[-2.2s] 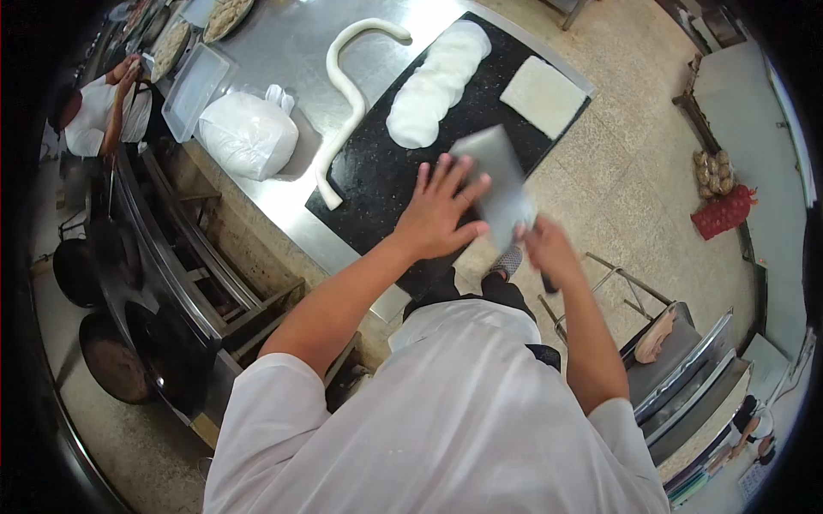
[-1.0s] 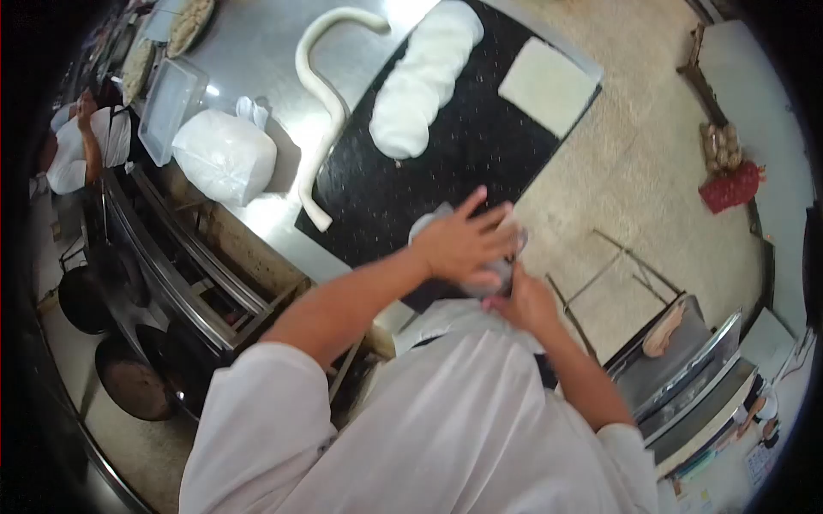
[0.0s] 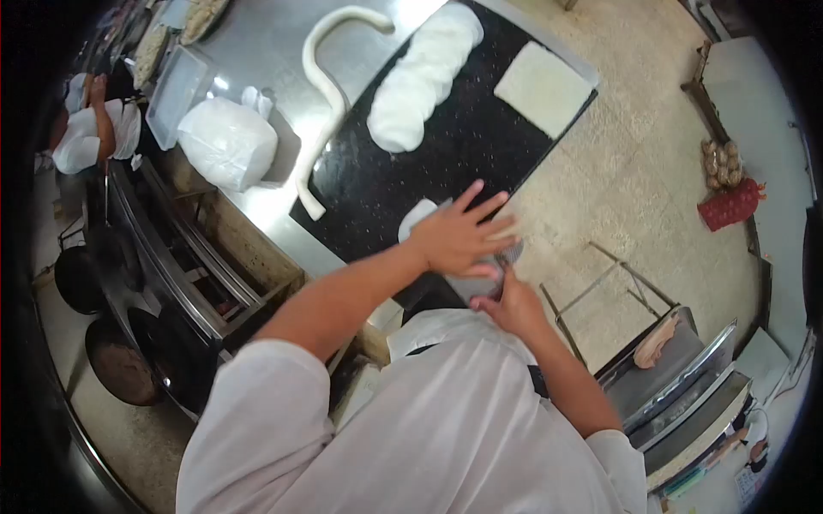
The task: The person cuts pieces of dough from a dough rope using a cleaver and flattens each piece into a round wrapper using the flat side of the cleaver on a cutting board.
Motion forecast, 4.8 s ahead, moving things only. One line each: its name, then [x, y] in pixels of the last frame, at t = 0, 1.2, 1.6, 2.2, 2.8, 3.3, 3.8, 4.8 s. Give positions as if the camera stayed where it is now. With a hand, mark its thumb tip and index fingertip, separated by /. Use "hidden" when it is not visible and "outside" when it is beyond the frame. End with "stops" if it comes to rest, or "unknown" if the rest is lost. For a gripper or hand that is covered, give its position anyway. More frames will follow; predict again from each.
steel cleaver with black handle: [476, 278] [487, 294] [433, 250] [571, 85] [324, 243] [455, 257] [546, 121] [466, 245]
small white dough piece: [415, 220] [420, 250] [416, 248] [387, 132] [387, 132] [387, 132] hidden hidden
small white dough piece: hidden hidden hidden hidden [292, 248] hidden hidden [424, 255]
left hand: [493, 272]/[512, 233] [444, 234]/[429, 218] [419, 234]/[420, 217] [325, 185]/[298, 185] [319, 230]/[307, 225] [393, 271]/[388, 258] [474, 222]/[478, 182] [473, 243]/[501, 210]
right hand: [476, 298]/[500, 272] [498, 339]/[520, 325] [454, 274]/[468, 255] [568, 136]/[564, 141] [373, 264]/[376, 258] [496, 297]/[504, 292] [557, 153]/[551, 165] [469, 266]/[493, 246]

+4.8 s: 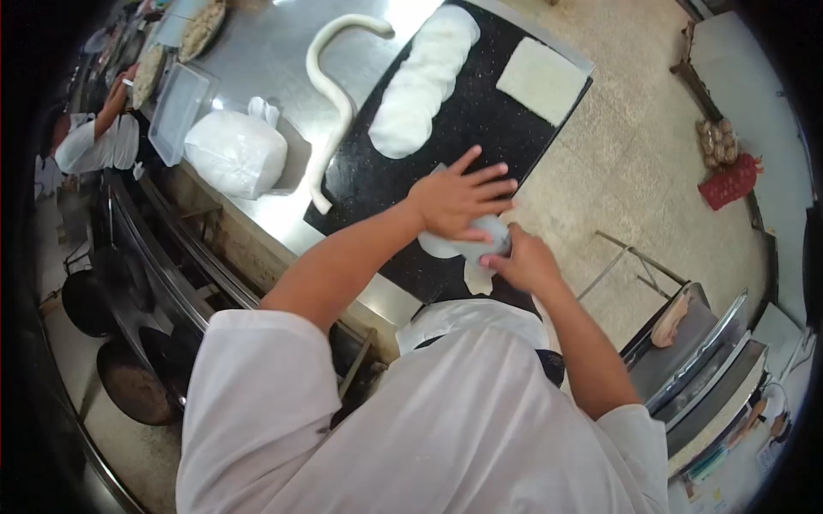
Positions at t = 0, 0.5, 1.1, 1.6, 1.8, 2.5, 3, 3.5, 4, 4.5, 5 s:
steel cleaver with black handle: [481, 235] [488, 233] [492, 214] [505, 218] [477, 261] [496, 287] [445, 226] [521, 151] [454, 176] [409, 247] [585, 92]
long white dough rope: [342, 103] [342, 103] [342, 103] [342, 103] [342, 103] [342, 103] [342, 103] [333, 94] [330, 108] [320, 106] [320, 106]
small white dough piece: [436, 244] [436, 244] [436, 244] [436, 244] [436, 244] [441, 251] [433, 240] [389, 143] [389, 143] [389, 143] hidden
small white dough piece: hidden hidden hidden hidden hidden hidden hidden hidden hidden [340, 259] [379, 250]
left hand: [488, 233]/[512, 199] [503, 228]/[522, 193] [513, 202]/[524, 163] [524, 203]/[539, 164] [493, 248]/[512, 205] [474, 231]/[453, 213] [434, 230]/[432, 212] [356, 160]/[334, 148] [339, 232]/[327, 231] [340, 255]/[336, 255] [492, 228]/[495, 186]
right hand: [486, 256]/[507, 234] [493, 260]/[518, 236] [497, 240]/[524, 209] [509, 243]/[533, 219] [486, 274]/[508, 248] [509, 329]/[532, 306] [474, 261]/[487, 241] [559, 192]/[564, 188] [491, 223]/[492, 222] [466, 266]/[469, 259] [586, 135]/[576, 147]

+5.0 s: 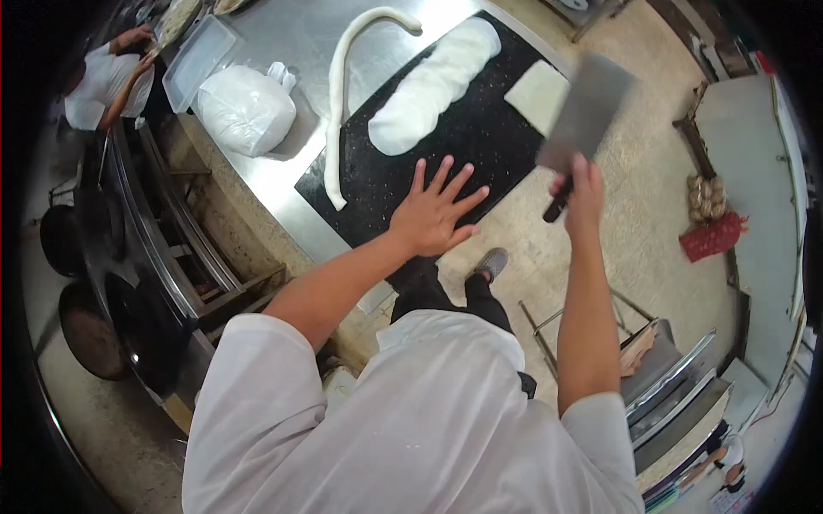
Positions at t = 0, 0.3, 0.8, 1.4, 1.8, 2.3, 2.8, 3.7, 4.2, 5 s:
steel cleaver with black handle: [585, 116] [499, 187] [460, 227] [450, 264] [466, 214] [473, 214] [489, 220] [469, 283] [428, 236] [534, 133]
small white dough piece: [362, 230] [386, 230] [425, 229] [425, 229] [425, 229] [425, 229] [425, 229] [429, 243] [411, 231] [387, 137]
left hand: [475, 226]/[485, 187] [480, 223]/[491, 182] [479, 215]/[500, 178] [467, 253]/[489, 221] [483, 204]/[501, 170] [491, 202]/[508, 168] [507, 203]/[523, 166] [451, 225]/[441, 207] [409, 211]/[409, 194] [338, 194]/[315, 190]
right hand: [579, 154]/[568, 165] [516, 223]/[523, 237] [471, 242]/[486, 235] [457, 288]/[479, 265] [471, 247]/[498, 222] [479, 242]/[505, 222] [493, 240]/[516, 221] [479, 320]/[502, 305] [450, 261]/[463, 245] [533, 169]/[536, 174]

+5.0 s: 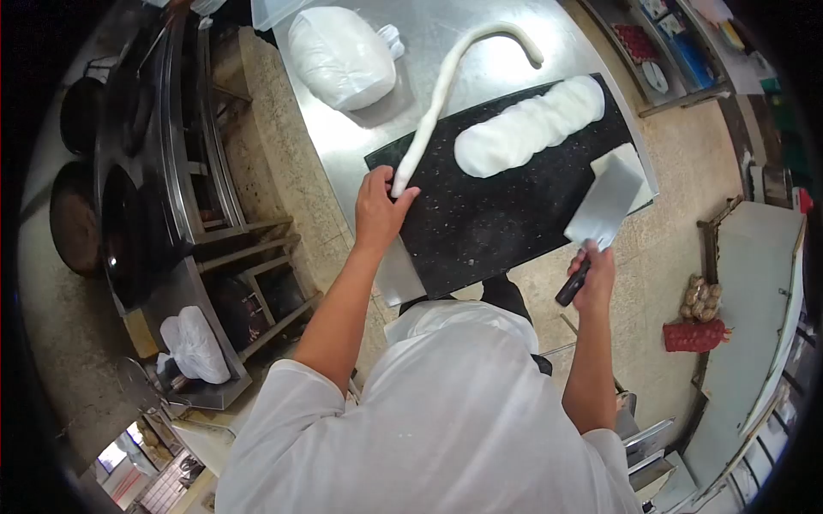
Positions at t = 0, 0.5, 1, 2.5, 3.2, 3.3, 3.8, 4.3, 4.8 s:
steel cleaver with black handle: [604, 206] [416, 195] [600, 280] [514, 253] [497, 296] [517, 275] [521, 284] [516, 280] [495, 308]
long white dough rope: [442, 85] [442, 85] [448, 69] stops
small white dough piece: hidden [373, 194] hidden [544, 247] [544, 247] [544, 247] [544, 247] [544, 247] [493, 256]
left hand: [413, 184]/[391, 171] [396, 186]/[390, 177] [504, 268]/[517, 238] [540, 252]/[569, 231] [517, 299]/[544, 283] [538, 280]/[565, 262] [545, 285]/[570, 263] [537, 283]/[564, 262] [526, 257]/[512, 235]
right hand: [591, 236]/[591, 240] [458, 238]/[459, 231] [595, 325]/[591, 326] [508, 272]/[534, 265] [488, 313]/[518, 299] [509, 297]/[540, 287] [511, 303]/[536, 292] [507, 301]/[531, 292] [489, 348]/[515, 339]

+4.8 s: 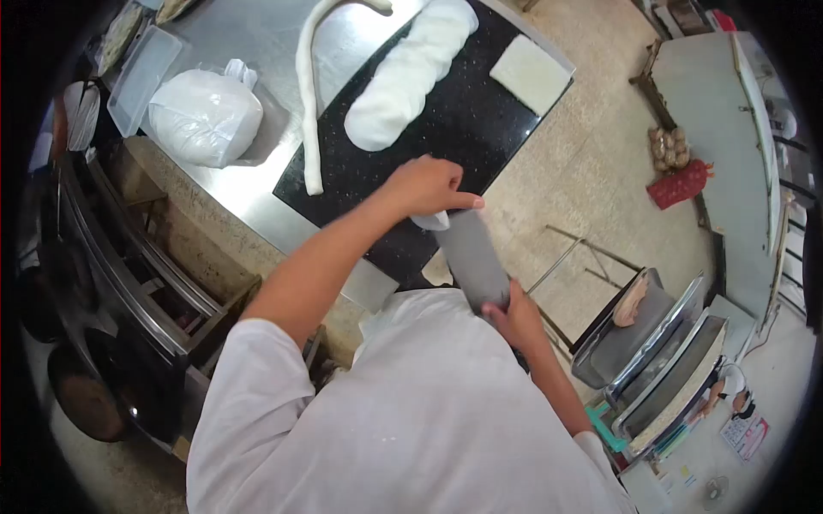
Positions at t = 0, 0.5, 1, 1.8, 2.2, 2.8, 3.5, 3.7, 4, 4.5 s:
steel cleaver with black handle: [472, 261] [436, 186] [499, 160] [482, 121] [314, 195] [552, 179] [448, 251] [460, 200] [454, 250] [466, 248]
long white dough rope: [306, 75] [306, 75] [306, 75] [304, 69] [304, 68] [304, 57] stops
small white dough piece: [431, 220] [429, 205] [359, 134] [352, 126] [352, 126] [352, 126] hidden hidden hidden hidden
small white dough piece: hidden hidden hidden hidden [304, 188] [347, 196] [400, 207] [415, 210] stops
left hand: [471, 199]/[446, 185] [432, 187]/[425, 170] [334, 112]/[323, 98] [314, 178]/[291, 175] [308, 186]/[294, 185] [448, 225]/[450, 191] [463, 245]/[480, 205] [479, 183]/[494, 144] [466, 258]/[488, 225] [481, 243]/[500, 212]
right hand: [487, 302]/[507, 280] [463, 217]/[477, 199] [533, 198]/[542, 191] [495, 159]/[497, 160] [367, 205]/[366, 199] [572, 229]/[568, 232] [460, 257]/[469, 252] [470, 209]/[479, 204] [460, 273]/[476, 247] [467, 279]/[489, 251]

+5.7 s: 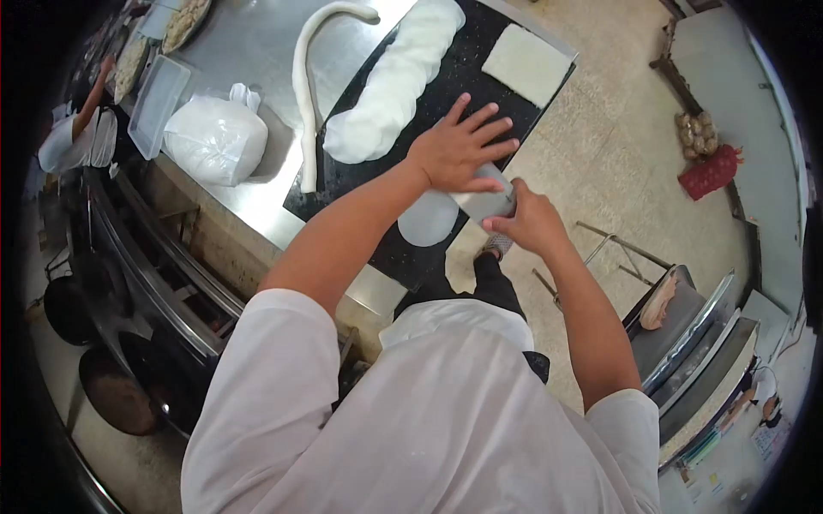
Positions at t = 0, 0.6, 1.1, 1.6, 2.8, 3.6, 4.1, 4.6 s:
steel cleaver with black handle: [478, 197] [489, 206] [451, 225] [534, 66] [591, 156] [459, 223] [464, 207] [467, 202]
small white dough piece: [427, 220] [421, 214] [370, 175] [352, 140] [352, 140] hidden hidden hidden
left hand: [498, 182]/[515, 139] [423, 198]/[415, 181] [343, 158]/[335, 144] [320, 179]/[295, 179] [460, 227]/[467, 184] [479, 201]/[494, 161] [477, 196]/[500, 164] [482, 190]/[496, 153]
right hand: [491, 217]/[513, 191] [510, 257]/[527, 248] [497, 252]/[503, 233] [541, 96]/[540, 103] [590, 212]/[584, 207] [477, 226]/[489, 220] [475, 230]/[500, 203] [482, 230]/[504, 197]

